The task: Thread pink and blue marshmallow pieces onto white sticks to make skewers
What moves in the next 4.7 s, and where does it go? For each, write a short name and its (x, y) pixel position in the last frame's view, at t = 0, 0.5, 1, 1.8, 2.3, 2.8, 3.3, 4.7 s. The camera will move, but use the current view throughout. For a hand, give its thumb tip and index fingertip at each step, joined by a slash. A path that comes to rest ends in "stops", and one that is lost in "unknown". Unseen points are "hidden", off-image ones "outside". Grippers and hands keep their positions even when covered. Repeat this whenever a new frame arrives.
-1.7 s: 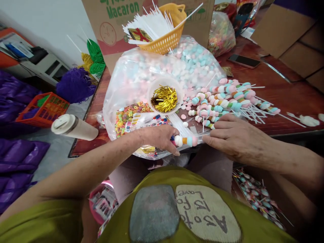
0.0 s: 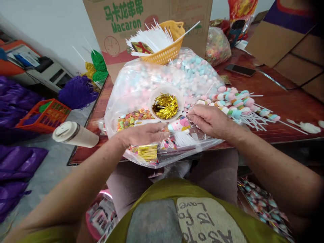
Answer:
pastel marshmallow skewer: (175, 126) (163, 128) (163, 134) hidden hidden hidden (159, 146) (156, 147)
clear printed candy wrapper: (177, 126) (165, 126) (165, 132) hidden hidden hidden (159, 148) (156, 149)
left hand: (172, 133)/(173, 130) (171, 120)/(169, 131) (174, 133)/(175, 139) (164, 144)/(165, 144) (146, 131)/(147, 134) (151, 127)/(151, 129) (163, 131)/(161, 131) (159, 136)/(161, 140)
right hand: (190, 117)/(196, 123) (180, 116)/(178, 115) (171, 127)/(171, 133) (171, 144)/(173, 150) (169, 108)/(168, 110) (169, 115)/(170, 119) (165, 140)/(168, 143) (162, 136)/(163, 135)

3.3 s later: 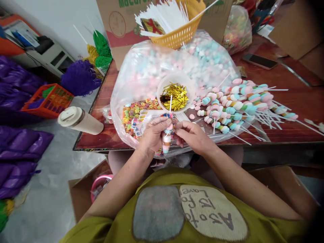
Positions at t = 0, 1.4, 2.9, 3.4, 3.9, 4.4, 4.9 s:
pastel marshmallow skewer: (167, 138) (164, 138) (142, 135) (191, 139) hidden hidden hidden
clear printed candy wrapper: (167, 139) (163, 140) (142, 134) (192, 137) hidden hidden hidden
clear printed candy wrapper: hidden hidden hidden hidden (177, 131) (190, 116) (190, 126)
left hand: (173, 121)/(170, 122) (168, 127)/(169, 131) (138, 128)/(153, 126) (190, 157)/(187, 149) (178, 133)/(176, 127) (190, 116)/(190, 117) (190, 132)/(187, 133)
right hand: (173, 131)/(176, 135) (170, 128)/(171, 127) (142, 145)/(145, 151) (188, 139)/(186, 132) unknown

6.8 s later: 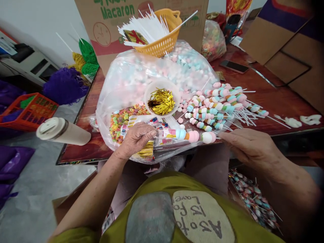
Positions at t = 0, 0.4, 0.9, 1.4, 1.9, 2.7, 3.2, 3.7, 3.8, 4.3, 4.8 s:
pastel marshmallow skewer: (194, 136) (199, 133) (201, 137) (201, 128) (196, 138) (200, 145) (208, 122) (206, 120) (200, 126) (194, 132) (193, 137)
clear printed candy wrapper: (162, 134) (166, 131) (167, 129) (168, 128) (165, 129) (166, 139) (169, 130) stops
left hand: (155, 133)/(158, 136) (160, 133)/(160, 138) (160, 130)/(159, 135) (160, 130)/(160, 135) (158, 129)/(157, 134) (161, 135)/(161, 139) (160, 134)/(161, 138) (158, 133)/(161, 135) (158, 133)/(161, 134) stops
right hand: (229, 141)/(220, 138) (238, 140)/(226, 137) (233, 146)/(225, 141) (233, 142)/(227, 136) (228, 150)/(220, 145) (235, 150)/(225, 146) (234, 142)/(228, 135) (231, 141)/(228, 135) (230, 141)/(225, 136) (223, 147)/(217, 143) (225, 150)/(217, 147)

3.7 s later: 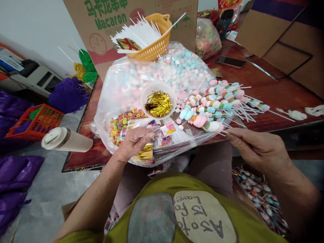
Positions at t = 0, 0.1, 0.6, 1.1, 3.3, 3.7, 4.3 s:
pastel marshmallow skewer: (200, 121) (195, 127) (189, 133) (189, 138) (184, 147) (169, 146) (165, 150)
clear printed candy wrapper: (162, 132) (162, 131) (163, 132) (163, 133) (165, 146) (168, 146) (168, 149)
left hand: (153, 137)/(157, 138) (153, 136)/(157, 138) (155, 135)/(156, 137) (156, 135)/(155, 136) (167, 154)/(170, 144) (182, 160)/(177, 151) (174, 164)/(172, 157)
right hand: (227, 140)/(222, 135) (225, 140)/(220, 136) (219, 147)/(212, 143) (221, 150)/(213, 148) (229, 148)/(210, 148) (191, 144)/(189, 147) (187, 145)/(194, 150)

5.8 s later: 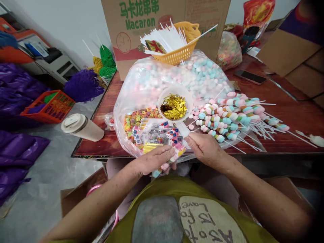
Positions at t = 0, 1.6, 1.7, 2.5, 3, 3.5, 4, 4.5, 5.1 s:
pastel marshmallow skewer: (166, 162) (158, 168) (158, 170) (155, 157) (154, 150) (159, 156) (161, 165) (161, 158) (141, 169)
clear printed candy wrapper: (168, 160) (158, 168) (158, 170) (155, 157) (154, 150) (159, 156) (161, 165) (161, 158) (141, 169)
gold twist tie: hidden hidden hidden hidden (162, 129) (166, 138) (164, 151) (163, 142) hidden
left hand: (177, 151)/(175, 165) (175, 161)/(167, 168) (175, 163)/(168, 171) (156, 137)/(158, 141) (160, 133)/(159, 135) (167, 142)/(166, 149) (166, 150)/(167, 153) (164, 136)/(159, 138) (139, 132)/(157, 135)
right hand: (185, 138)/(192, 146) (174, 157)/(162, 154) (174, 161)/(162, 155) (175, 116)/(176, 121) (167, 130)/(165, 130) (168, 141)/(171, 145) (167, 152)/(167, 157) (168, 138)/(168, 145) (155, 140)/(158, 147)

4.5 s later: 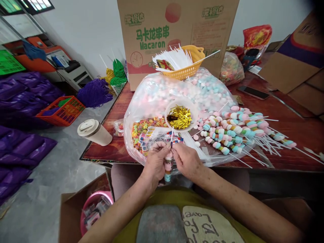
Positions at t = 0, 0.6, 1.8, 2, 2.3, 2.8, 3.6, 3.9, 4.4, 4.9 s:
pastel marshmallow skewer: (168, 166) (150, 174) hidden hidden hidden hidden hidden hidden hidden hidden
clear printed candy wrapper: (168, 166) (150, 174) hidden hidden hidden hidden hidden hidden hidden hidden
clear printed candy wrapper: hidden hidden hidden (174, 139) (169, 134) (189, 155) (194, 146) (184, 145) (187, 154) (191, 158)
pastel marshmallow skewer: hidden hidden hidden hidden hidden hidden hidden (243, 124) (212, 157) (196, 159)
left hand: (172, 145)/(166, 146) (150, 139)/(165, 144) (171, 149)/(170, 145) (173, 148)/(170, 142) (169, 134)/(168, 136) (188, 156)/(184, 159) (190, 151)/(188, 156) (177, 148)/(181, 148) (182, 151)/(183, 153) (197, 170)/(191, 160)
right hand: (175, 147)/(175, 154) (164, 147)/(165, 155) unknown

